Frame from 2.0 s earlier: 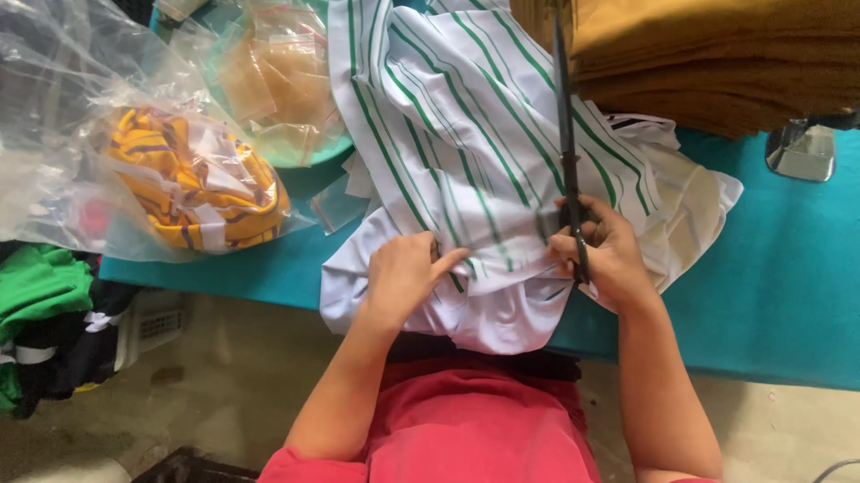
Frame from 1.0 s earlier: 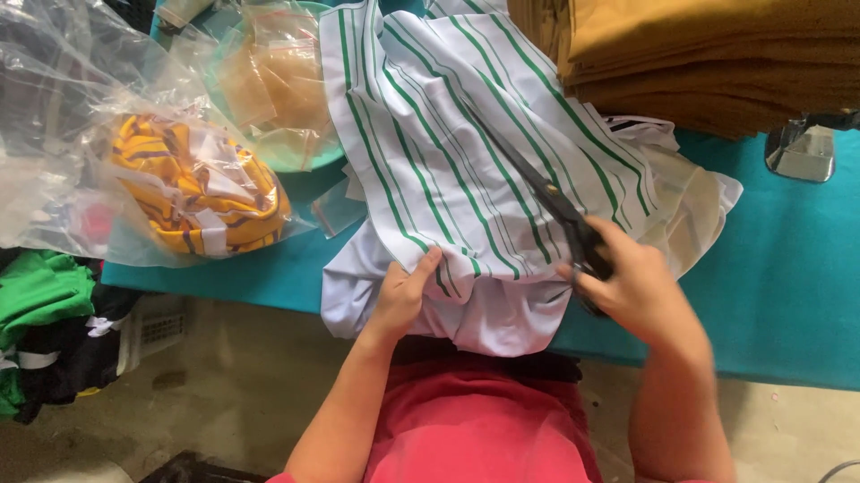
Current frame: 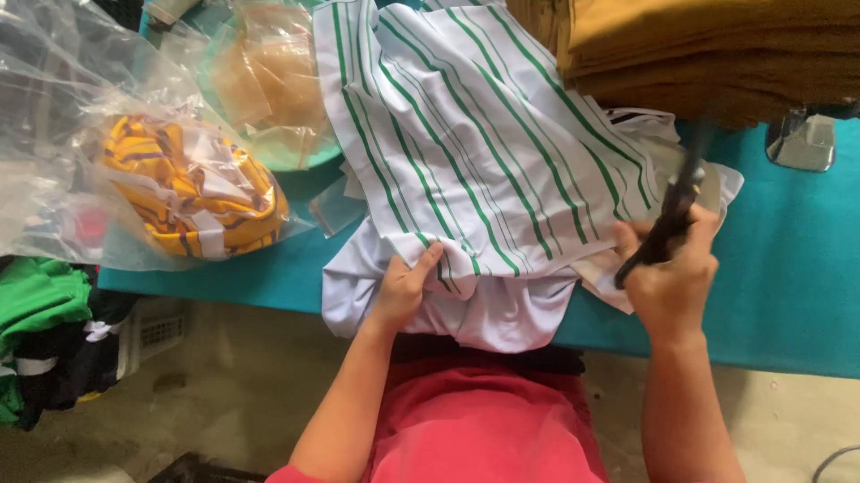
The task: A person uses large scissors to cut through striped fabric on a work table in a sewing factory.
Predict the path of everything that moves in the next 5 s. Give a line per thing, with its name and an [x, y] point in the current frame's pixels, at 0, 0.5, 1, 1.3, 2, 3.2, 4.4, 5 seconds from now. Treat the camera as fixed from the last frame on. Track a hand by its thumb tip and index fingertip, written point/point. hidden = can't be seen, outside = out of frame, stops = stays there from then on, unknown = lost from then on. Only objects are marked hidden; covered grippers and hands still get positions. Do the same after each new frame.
large black scissors: [687, 181] [598, 159] [651, 12] [683, 20] [661, 127] [538, 145] [564, 129] [564, 94]
white fabric with green stripes: [477, 141] [463, 149] [452, 46] [460, 122] [467, 149] [446, 151] [445, 141] [433, 125]
left hand: [437, 252]/[446, 266] [427, 245]/[441, 248] [321, 77]/[323, 46] [429, 208]/[428, 196] [427, 258]/[421, 230] [431, 267]/[426, 222] [406, 259]/[415, 262] [380, 208]/[387, 179]
right hand: [615, 232]/[668, 218] [645, 225]/[648, 179] [632, 72]/[670, 34] [660, 63]/[696, 38] [628, 201]/[675, 166] [531, 221]/[556, 171] [549, 196]/[580, 157] [552, 155]/[589, 107]

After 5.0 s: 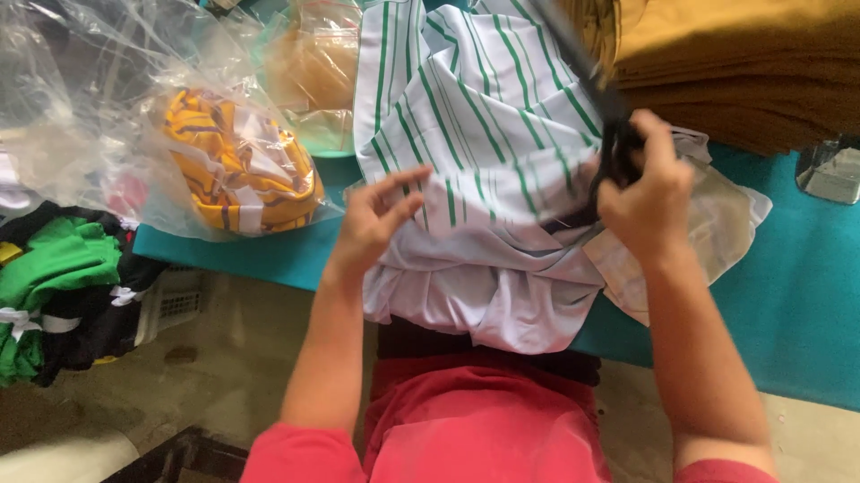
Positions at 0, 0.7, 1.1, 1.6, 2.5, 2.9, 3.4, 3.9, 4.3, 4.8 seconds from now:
large black scissors: [607, 101] [649, 132] [652, 137] [614, 141] [668, 128] [697, 122] [680, 205] [567, 298] [566, 324] [551, 338]
white fabric with green stripes: [477, 121] [492, 134] [492, 118] [492, 113] [548, 29] [518, 128] [520, 131] [514, 134] [526, 136] [526, 134]
left hand: [419, 196]/[428, 169] [452, 234]/[478, 217] [467, 209]/[472, 163] [440, 174]/[444, 147] [485, 84]/[475, 18] [459, 230]/[471, 206] [482, 233]/[487, 202] [479, 238]/[480, 211] [498, 221]/[503, 181] [489, 208]/[503, 192]
right hand: [588, 160]/[630, 115] [646, 205]/[672, 163] [611, 207]/[659, 171] [585, 220]/[630, 170] unknown

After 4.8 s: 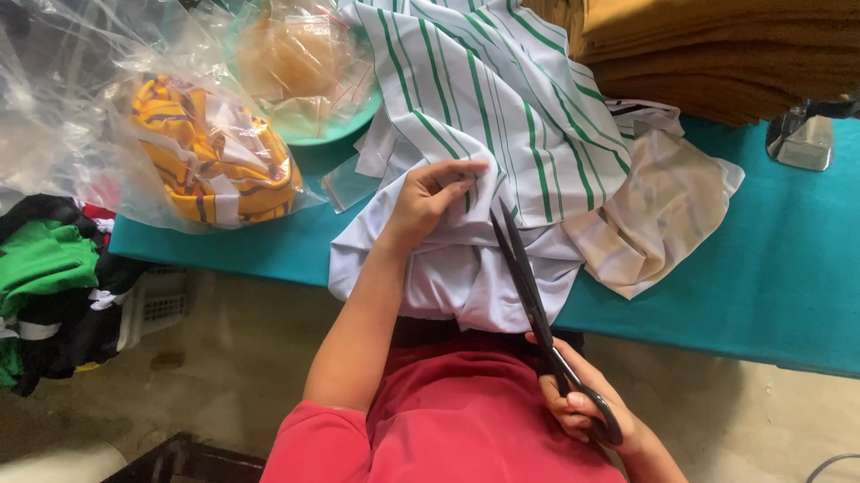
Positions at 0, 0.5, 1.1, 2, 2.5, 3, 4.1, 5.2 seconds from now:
large black scissors: [535, 311] [531, 315] [528, 315] [512, 335] [636, 176] [640, 110] [535, 324] [519, 299]
left hand: [467, 184]/[481, 167] [462, 212]/[473, 194] [456, 227]/[478, 206] [478, 178]/[501, 167] [457, 207]/[458, 177] [468, 205]/[474, 180] [484, 206]/[487, 172] [488, 211]/[496, 185]
right hand: [565, 397]/[530, 336] [564, 402]/[528, 341] [561, 403]/[525, 342] [570, 427]/[514, 357] [601, 245]/[646, 191] [627, 176]/[668, 122] [576, 415]/[534, 364] [537, 387]/[513, 330]

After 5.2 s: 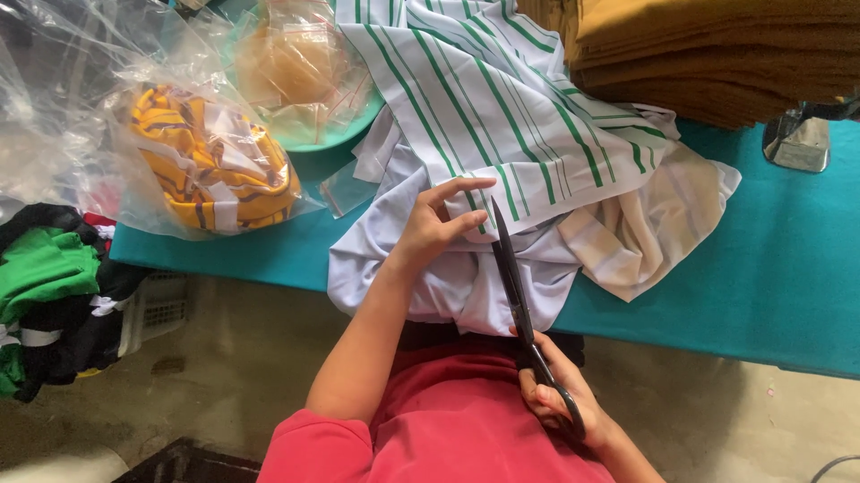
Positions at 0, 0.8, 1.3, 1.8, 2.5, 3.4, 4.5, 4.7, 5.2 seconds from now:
left hand: [486, 216]/[493, 190] [490, 232]/[493, 190] [492, 231]/[494, 186] [492, 238]/[496, 186] [485, 218]/[486, 180] [488, 226]/[487, 182] [492, 235]/[484, 175] [490, 236]/[487, 178] [492, 243]/[486, 177]
right hand: [536, 391]/[512, 334] [523, 385]/[505, 329] [519, 382]/[504, 325] [519, 383]/[505, 326] [527, 385]/[505, 323] [522, 380]/[500, 323] stops

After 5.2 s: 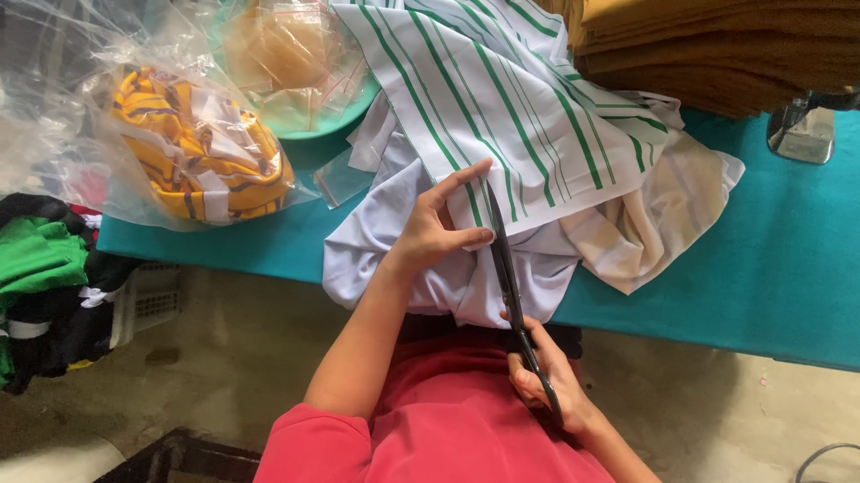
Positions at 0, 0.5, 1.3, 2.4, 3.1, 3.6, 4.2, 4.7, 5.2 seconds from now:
left hand: [492, 235]/[486, 167] [492, 234]/[485, 165] [488, 220]/[494, 175] [491, 231]/[488, 168] [484, 206]/[487, 169] [490, 225]/[485, 163] [491, 233]/[481, 158] [490, 228]/[484, 159] [483, 221]/[478, 161]
right hand: [515, 372]/[501, 317] [514, 375]/[501, 317] [507, 371]/[502, 319] [497, 366]/[493, 318] [499, 368]/[494, 318] [502, 370]/[495, 312] [500, 367]/[494, 311] [497, 363]/[493, 310] [501, 370]/[493, 316]

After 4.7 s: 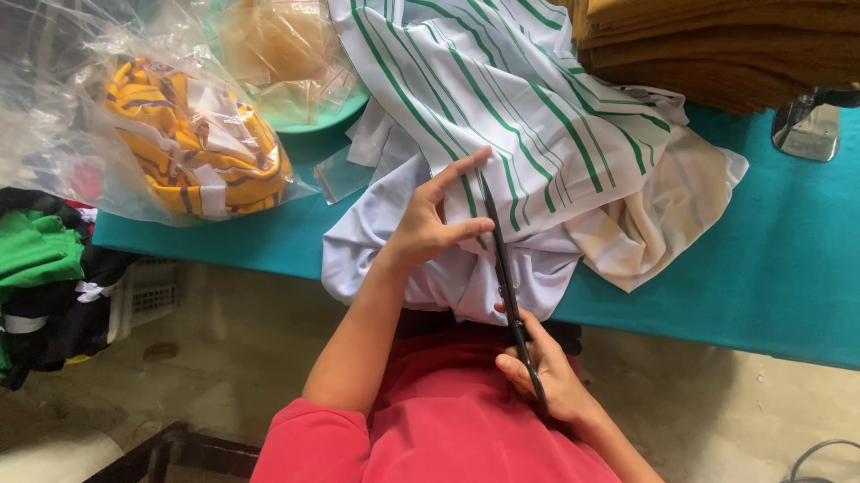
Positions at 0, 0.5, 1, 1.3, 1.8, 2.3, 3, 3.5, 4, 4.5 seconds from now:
left hand: [491, 224]/[486, 154] [484, 217]/[479, 156] [490, 234]/[478, 149] [489, 236]/[477, 149] [487, 223]/[483, 156] [483, 205]/[487, 161] [469, 185]/[481, 148] [453, 186]/[474, 165] [482, 204]/[483, 162] [483, 221]/[474, 147]

